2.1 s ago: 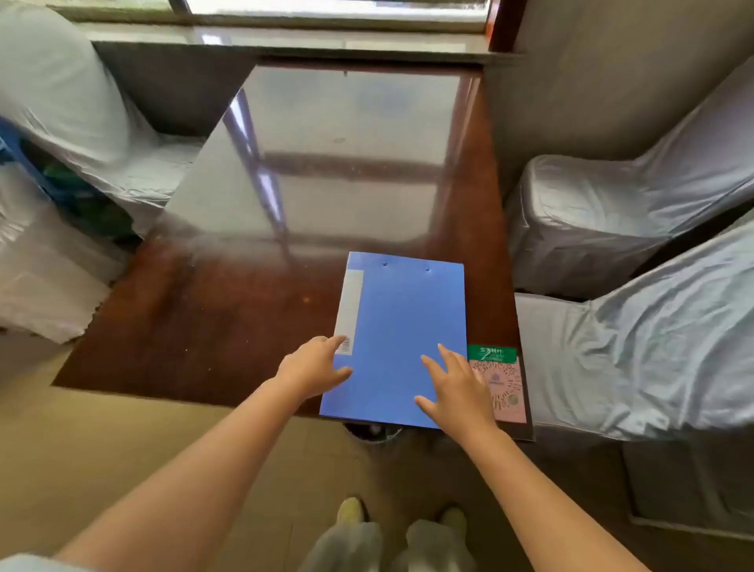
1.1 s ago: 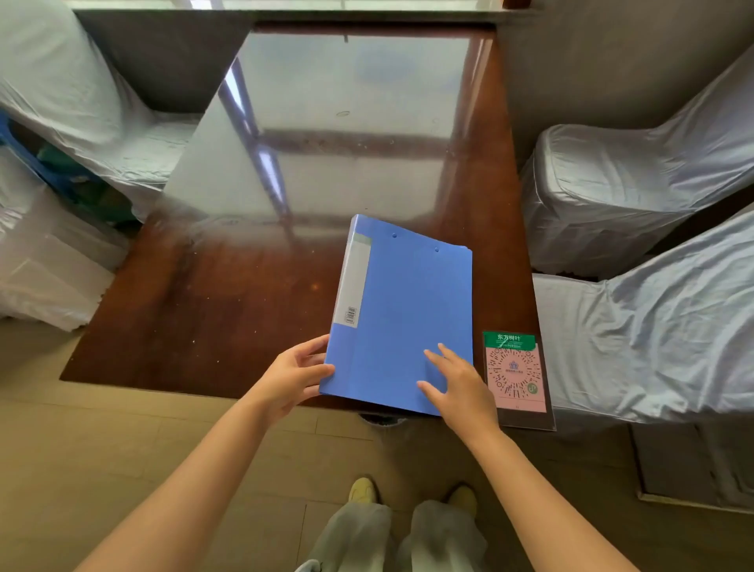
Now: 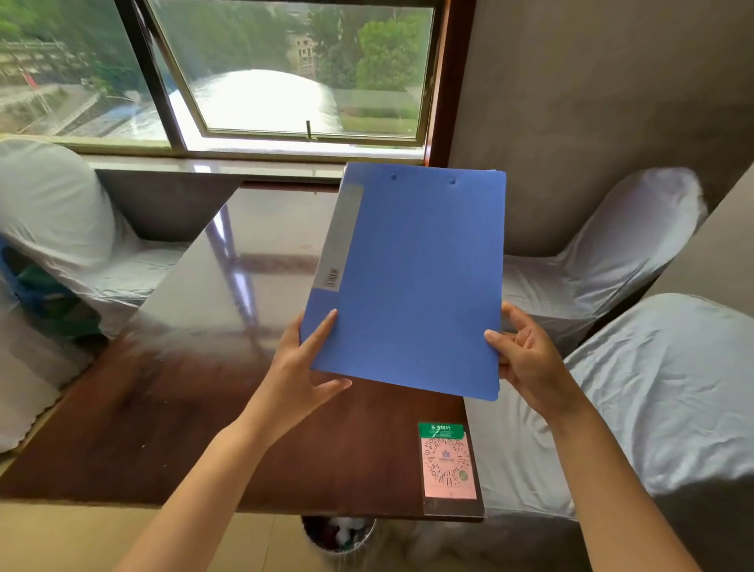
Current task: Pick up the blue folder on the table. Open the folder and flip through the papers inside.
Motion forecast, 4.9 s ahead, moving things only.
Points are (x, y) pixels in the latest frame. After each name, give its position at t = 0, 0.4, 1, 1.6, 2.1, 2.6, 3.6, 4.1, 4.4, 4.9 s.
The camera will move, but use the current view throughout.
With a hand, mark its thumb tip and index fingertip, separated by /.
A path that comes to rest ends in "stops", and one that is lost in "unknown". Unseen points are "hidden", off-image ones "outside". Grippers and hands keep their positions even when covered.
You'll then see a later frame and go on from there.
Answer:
blue folder with clipped menu pages: (412, 280) (423, 283) (365, 285) (339, 299) (339, 290) (331, 290) (337, 305) (333, 292) stops
left hand: (346, 382)/(329, 304) (351, 350)/(333, 307) (323, 358)/(325, 334) (325, 386)/(315, 375) (324, 385)/(313, 382) (321, 389)/(314, 381) (331, 403)/(323, 378) (322, 392)/(314, 366) stops
right hand: (482, 330)/(480, 301) (511, 310)/(485, 294) (519, 329)/(518, 293) (493, 338)/(496, 304) (504, 339)/(505, 299) (460, 281)/(437, 282) (488, 352)/(508, 293) (504, 375)/(500, 330) (497, 347)/(497, 340) (412, 302)/(419, 253)

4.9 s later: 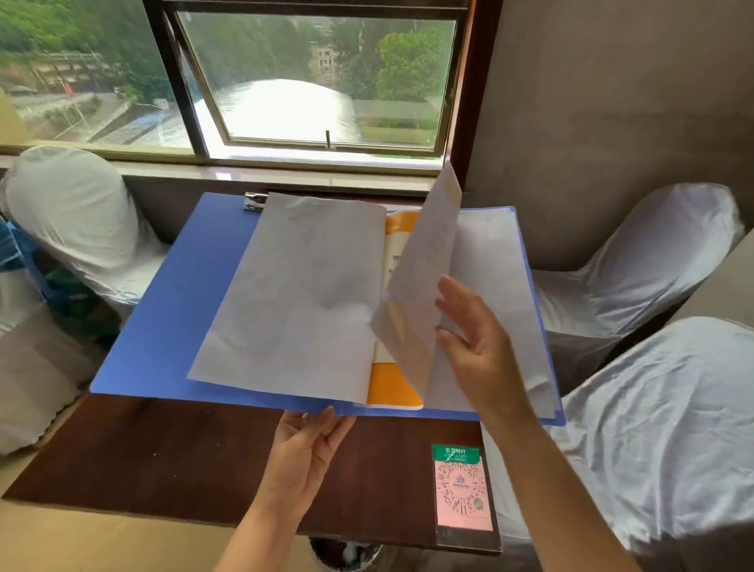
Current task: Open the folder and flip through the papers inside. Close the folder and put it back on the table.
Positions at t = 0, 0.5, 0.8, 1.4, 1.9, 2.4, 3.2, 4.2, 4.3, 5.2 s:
blue folder with clipped menu pages: (348, 307) (348, 318) (368, 320) (340, 311) (335, 310) (347, 312) (343, 326) (337, 331) (331, 328) (406, 335)
left hand: (331, 411)/(324, 381) (332, 420)/(329, 389) (345, 425)/(345, 395) (322, 416)/(316, 387) (321, 414)/(315, 385) (327, 416)/(321, 387) (331, 434)/(329, 399) (314, 446)/(306, 418) (308, 444)/(302, 417) (300, 404)/(314, 388)
right hand: (430, 326)/(439, 275) (359, 357)/(370, 295) (336, 368)/(340, 318) (533, 399)/(528, 342) (525, 369)/(521, 366) (442, 306)/(451, 258) (346, 379)/(345, 327) (539, 400)/(536, 353) (533, 398)/(532, 352) (525, 370)/(498, 342)

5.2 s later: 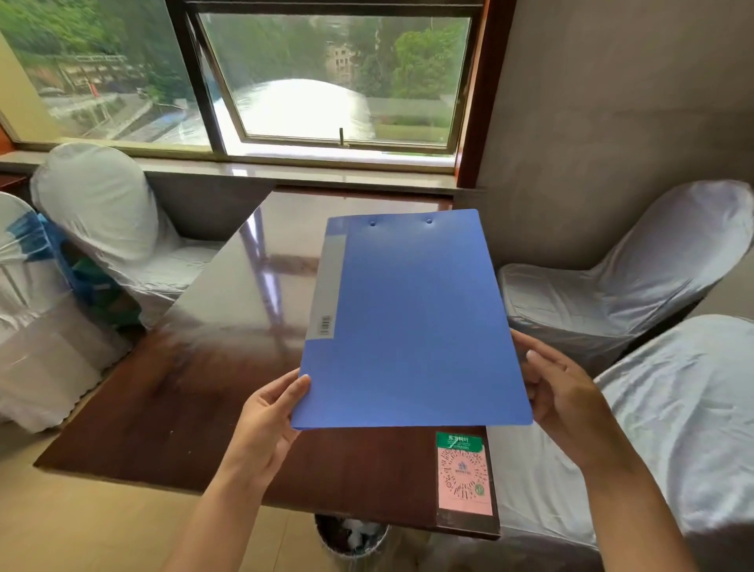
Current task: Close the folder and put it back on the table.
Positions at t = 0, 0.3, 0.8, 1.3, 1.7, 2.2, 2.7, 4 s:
blue folder with clipped menu pages: (410, 321) (395, 324) (363, 393) (359, 411) stops
left hand: (308, 382)/(322, 368) (298, 385)/(310, 370) (291, 435)/(298, 425) (291, 465)/(283, 433) (297, 533)/(317, 485) (304, 531)/(324, 488) (308, 531)/(328, 488) (315, 522)/(335, 474)
right hand: (523, 354)/(498, 328) (485, 379)/(478, 359) (431, 444)/(425, 432) (419, 475)/(426, 452) (387, 521)/(391, 472) (406, 537)/(407, 488) (410, 536)/(410, 488) (406, 527)/(407, 480)

